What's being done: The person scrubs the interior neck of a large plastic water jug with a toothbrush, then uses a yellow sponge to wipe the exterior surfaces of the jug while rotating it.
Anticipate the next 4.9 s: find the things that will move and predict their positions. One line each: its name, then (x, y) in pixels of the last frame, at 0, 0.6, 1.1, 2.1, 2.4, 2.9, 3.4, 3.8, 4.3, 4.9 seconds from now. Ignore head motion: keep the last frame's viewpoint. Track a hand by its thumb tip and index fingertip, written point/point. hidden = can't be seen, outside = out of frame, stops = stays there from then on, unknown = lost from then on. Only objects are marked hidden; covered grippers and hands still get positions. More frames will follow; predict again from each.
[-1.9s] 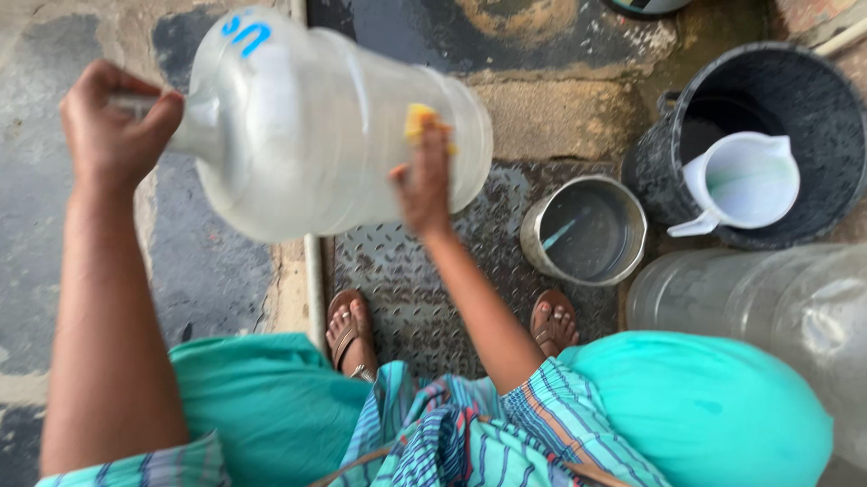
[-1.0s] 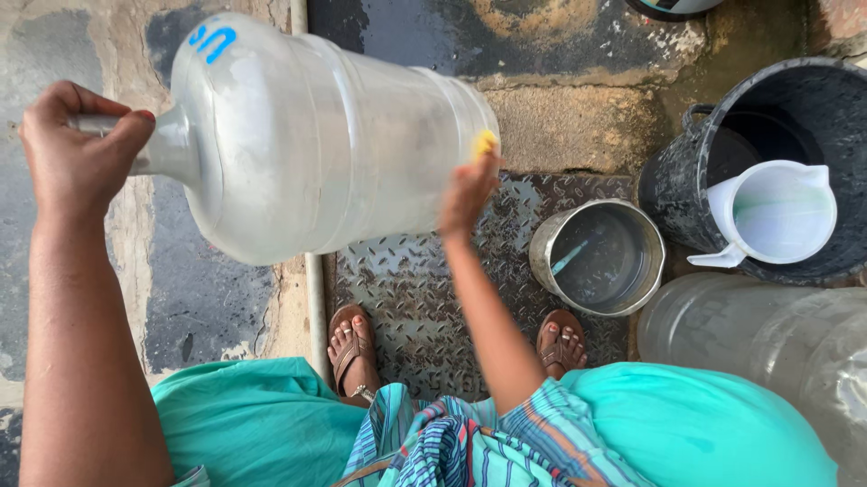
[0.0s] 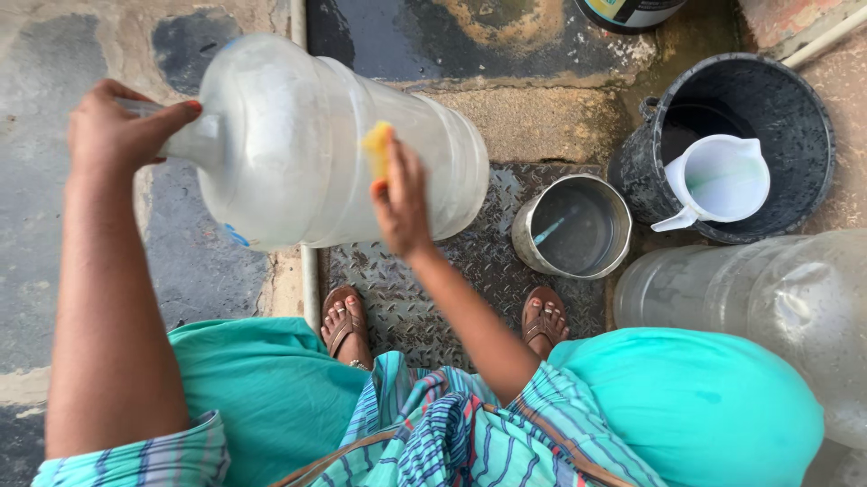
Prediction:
large clear plastic water jug with blue lettering: (332, 146) (329, 152) (339, 173) (347, 165) (345, 152) (357, 144) (357, 140) (355, 138) (356, 138) (338, 154)
yellow sponge: (378, 146) (352, 172) (403, 101) (297, 184) (348, 175) (423, 167) (462, 138) (381, 60) (385, 139) (394, 146)
left hand: (198, 114)/(142, 107) (213, 98)/(172, 92) (250, 119)/(218, 102) (253, 93)/(240, 88) (241, 100)/(225, 93) (212, 100)/(196, 93) (203, 101)/(187, 96) (210, 92)/(195, 87) (196, 100)/(187, 92) (173, 130)/(164, 128)
right hand: (381, 187)/(392, 139) (321, 241)/(361, 172) (409, 28)/(363, 68) (235, 276)/(259, 183) (313, 254)/(333, 179) (390, 232)/(431, 174) (440, 169)/(465, 128) (403, 65)/(386, 46) (360, 213)/(392, 147) (373, 214)/(395, 159)

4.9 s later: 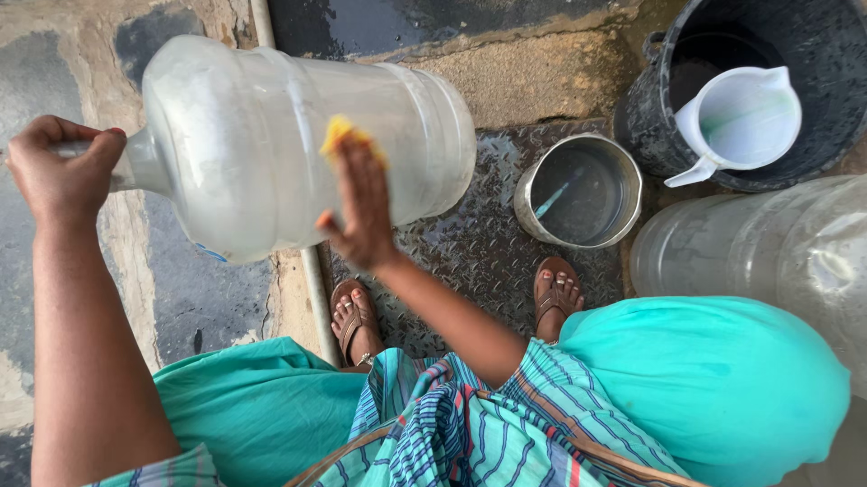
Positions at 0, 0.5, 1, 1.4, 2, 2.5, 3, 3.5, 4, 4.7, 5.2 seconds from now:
large clear plastic water jug with blue lettering: (298, 146) (277, 163) (282, 168) (273, 137) (271, 136) (266, 128) (268, 133) (269, 133) (273, 147) (255, 157) (271, 190)
yellow sponge: (345, 139) (441, 155) (433, 156) (397, 186) hidden hidden hidden hidden (392, 80) (353, 78) (375, 189)
left hand: (104, 150)/(94, 149) (110, 183)/(78, 186) (201, 94)/(149, 80) (359, 102)/(340, 71) (344, 111)/(337, 77) (345, 104)/(337, 71) (345, 106)/(335, 72) (343, 112)/(333, 76) (347, 114)/(337, 80) (336, 137)/(322, 95) (238, 135)/(208, 122)
right hand: (333, 220)/(350, 153) (450, 137)/(445, 130) (394, 154)/(431, 152) (376, 227)/(383, 194) (437, 97)/(397, 108) (455, 107)/(418, 117) (443, 135)/(418, 143) (438, 136)/(410, 143) (410, 62)/(399, 71) (353, 53)/(361, 71) (349, 223)/(364, 172)

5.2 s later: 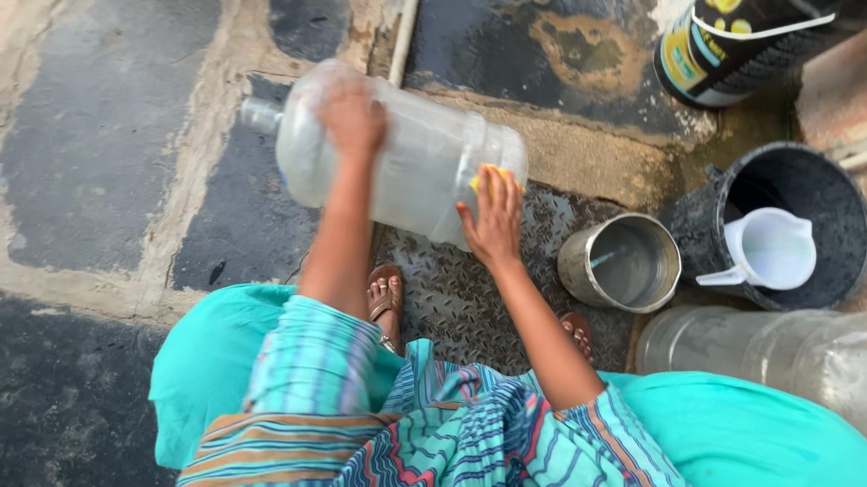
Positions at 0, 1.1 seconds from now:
large clear plastic water jug with blue lettering: (398, 157) (414, 167)
yellow sponge: (493, 181) (518, 111)
left hand: (386, 105)/(363, 88) (346, 147)/(308, 125)
right hand: (462, 202)/(486, 165) (488, 113)/(518, 87)

